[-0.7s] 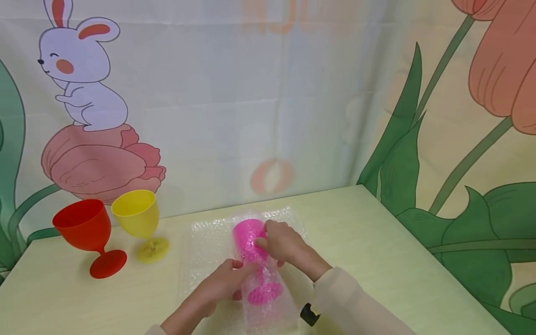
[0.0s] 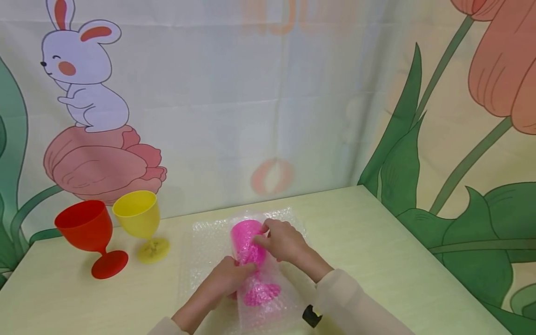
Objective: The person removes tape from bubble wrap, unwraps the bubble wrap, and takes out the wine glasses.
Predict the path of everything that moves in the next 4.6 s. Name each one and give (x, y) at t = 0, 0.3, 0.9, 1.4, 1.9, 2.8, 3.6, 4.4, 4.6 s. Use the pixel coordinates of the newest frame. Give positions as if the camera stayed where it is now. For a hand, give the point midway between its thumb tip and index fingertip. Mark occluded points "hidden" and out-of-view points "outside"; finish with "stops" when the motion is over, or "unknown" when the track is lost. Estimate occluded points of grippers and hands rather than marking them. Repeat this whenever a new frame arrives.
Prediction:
pink plastic goblet: (254, 257) (251, 257) (246, 258) (241, 259) (236, 260) (230, 262) stops
clear bubble wrap sheet: (260, 275) (258, 275) (253, 277) (247, 278) (241, 279) (235, 279) stops
left hand: (246, 257) (242, 259) (232, 250) (235, 248) (228, 242) (227, 242) (222, 244) stops
right hand: (253, 231) (255, 231) (249, 233) (239, 234) (238, 236) (233, 238) (237, 241) stops

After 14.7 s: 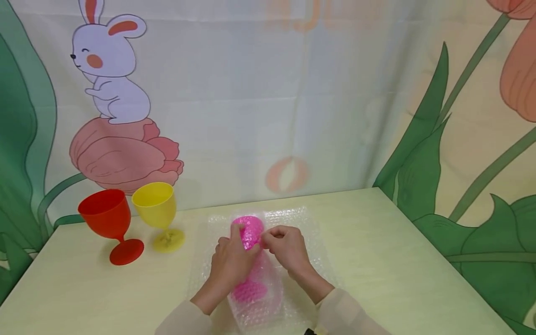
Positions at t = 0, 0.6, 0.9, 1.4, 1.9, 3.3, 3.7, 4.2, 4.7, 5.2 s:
pink plastic goblet: (249, 254) (247, 254) (246, 254) (244, 254) stops
clear bubble wrap sheet: (255, 273) (251, 273) (249, 272) (247, 273) (245, 273) (242, 274) (241, 274) (243, 274) (246, 273) (250, 273)
left hand: (248, 227) (244, 229) (243, 229) (242, 228) (240, 226) stops
right hand: (258, 229) (257, 230) (256, 229) (256, 230) (256, 229) (254, 228) (255, 227) (258, 225) (267, 218) (261, 238)

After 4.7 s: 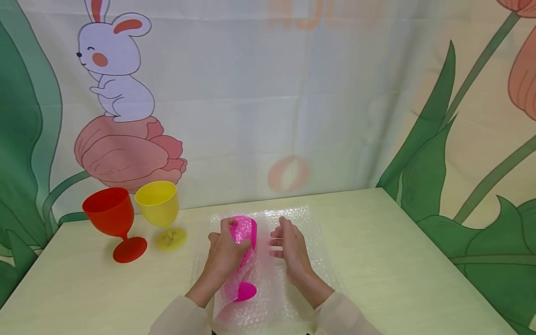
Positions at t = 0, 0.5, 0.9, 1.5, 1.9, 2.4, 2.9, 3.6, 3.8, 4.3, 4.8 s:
pink plastic goblet: (242, 254) (242, 254) (241, 254) (245, 253) (251, 250) stops
clear bubble wrap sheet: (249, 273) (252, 273) (254, 273) (261, 271) (266, 268) (267, 268) (268, 269) (270, 265) stops
right hand: (270, 218) (264, 237) (269, 242) (279, 243) (285, 240) (277, 241) (277, 240) (282, 234) (282, 234) (289, 236) (292, 225)

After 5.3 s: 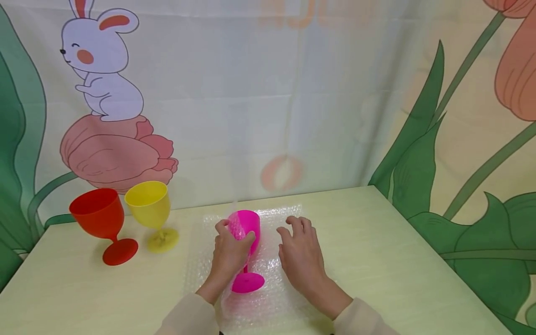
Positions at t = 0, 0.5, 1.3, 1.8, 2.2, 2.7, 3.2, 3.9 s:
pink plastic goblet: (245, 248) (246, 248) (244, 247) (243, 248) (238, 248) (232, 248) stops
clear bubble wrap sheet: (266, 266) (266, 267) (264, 267) (264, 267) (260, 267) (258, 266) stops
left hand: (237, 222) (238, 223) (236, 221) (245, 218) (239, 222) (232, 219) (225, 221) (224, 221)
right hand: (273, 231) (263, 243) (261, 250) (260, 251) (260, 250) (261, 250) (271, 242) (282, 233)

